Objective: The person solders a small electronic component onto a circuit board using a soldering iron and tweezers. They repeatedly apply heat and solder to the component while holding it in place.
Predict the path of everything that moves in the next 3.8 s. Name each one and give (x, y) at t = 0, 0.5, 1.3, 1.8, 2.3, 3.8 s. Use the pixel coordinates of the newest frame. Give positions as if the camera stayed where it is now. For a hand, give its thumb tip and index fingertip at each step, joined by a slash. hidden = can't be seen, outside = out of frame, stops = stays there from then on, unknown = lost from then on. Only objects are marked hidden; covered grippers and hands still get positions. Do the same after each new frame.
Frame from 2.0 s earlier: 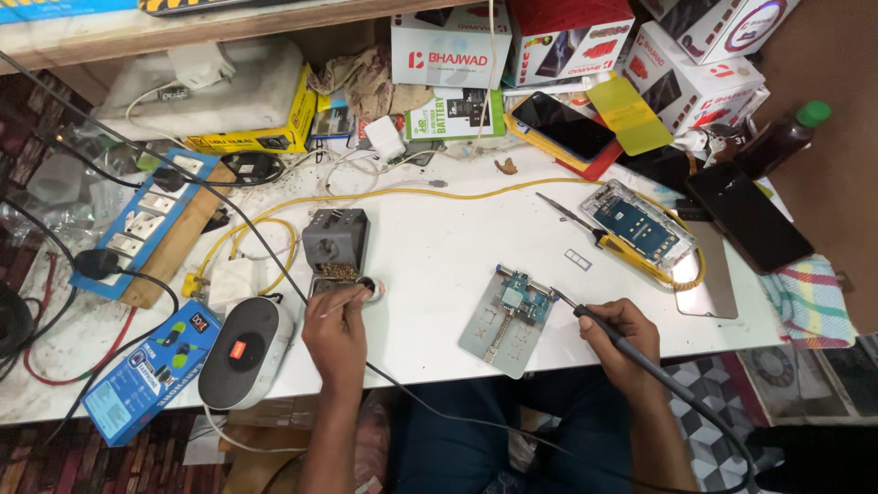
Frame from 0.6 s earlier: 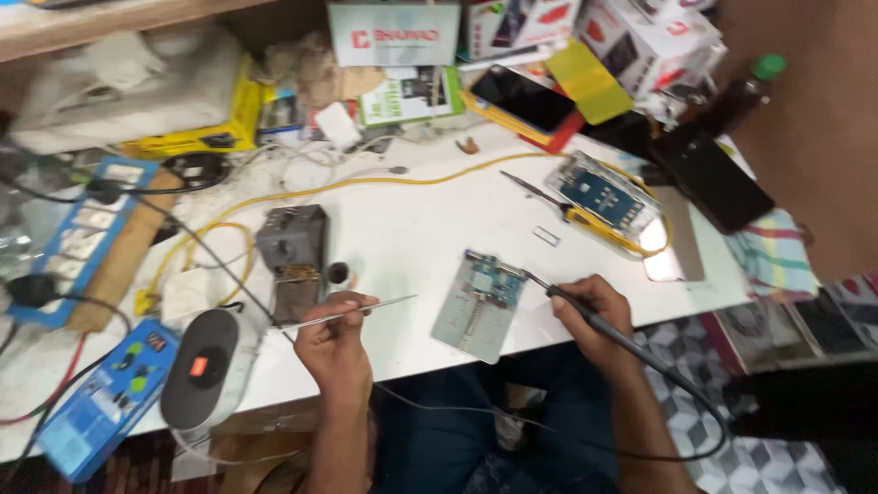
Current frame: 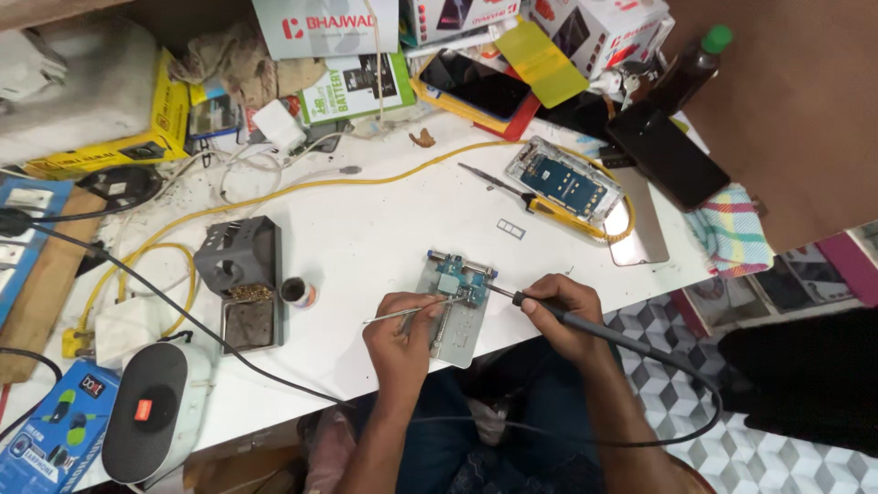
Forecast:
right hand: (527, 303)/(529, 300) (516, 313)/(525, 310) (511, 311)/(517, 309) (510, 315)/(515, 308) (509, 313)/(513, 309) (514, 300)/(518, 307)

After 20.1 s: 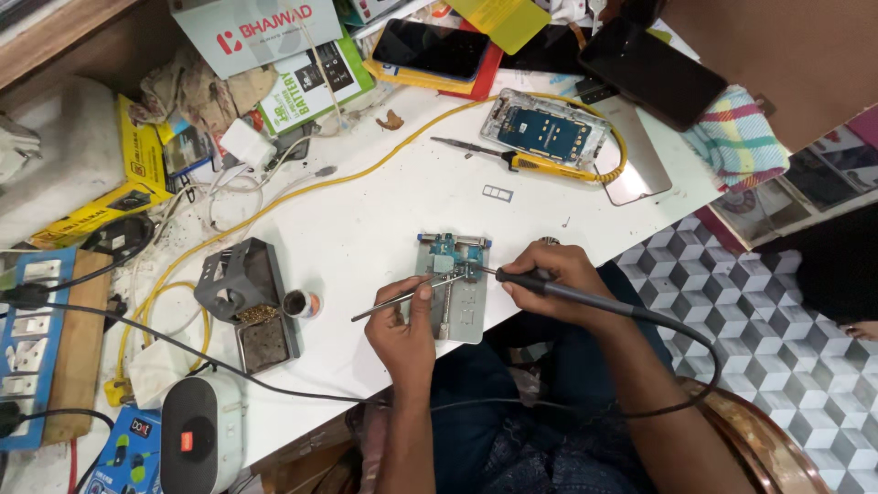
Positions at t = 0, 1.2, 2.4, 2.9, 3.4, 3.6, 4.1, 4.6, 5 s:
black-handled soldering iron: (539, 284) (563, 246) (558, 261) stops
left hand: (427, 286)/(419, 280) (408, 282)/(405, 276) (407, 277)/(406, 272) stops
right hand: (508, 289)/(512, 275) (539, 260)/(537, 244) (531, 274)/(536, 262) stops

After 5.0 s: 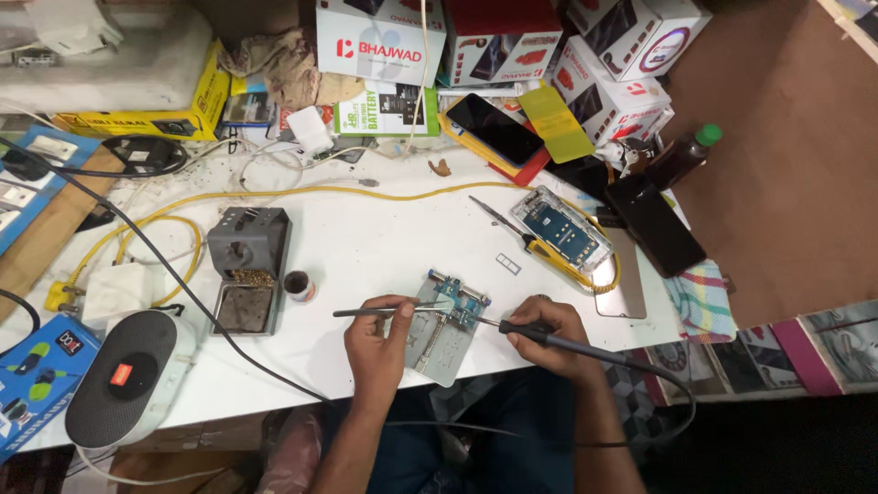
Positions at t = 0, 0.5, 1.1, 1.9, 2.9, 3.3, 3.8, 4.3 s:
left hand: (410, 305)/(407, 301) (411, 304)/(409, 301) (411, 306)/(407, 301) (411, 307)/(408, 302) (421, 310)/(413, 304) (423, 312)/(417, 300) (419, 311)/(392, 275) (421, 308)/(403, 278)

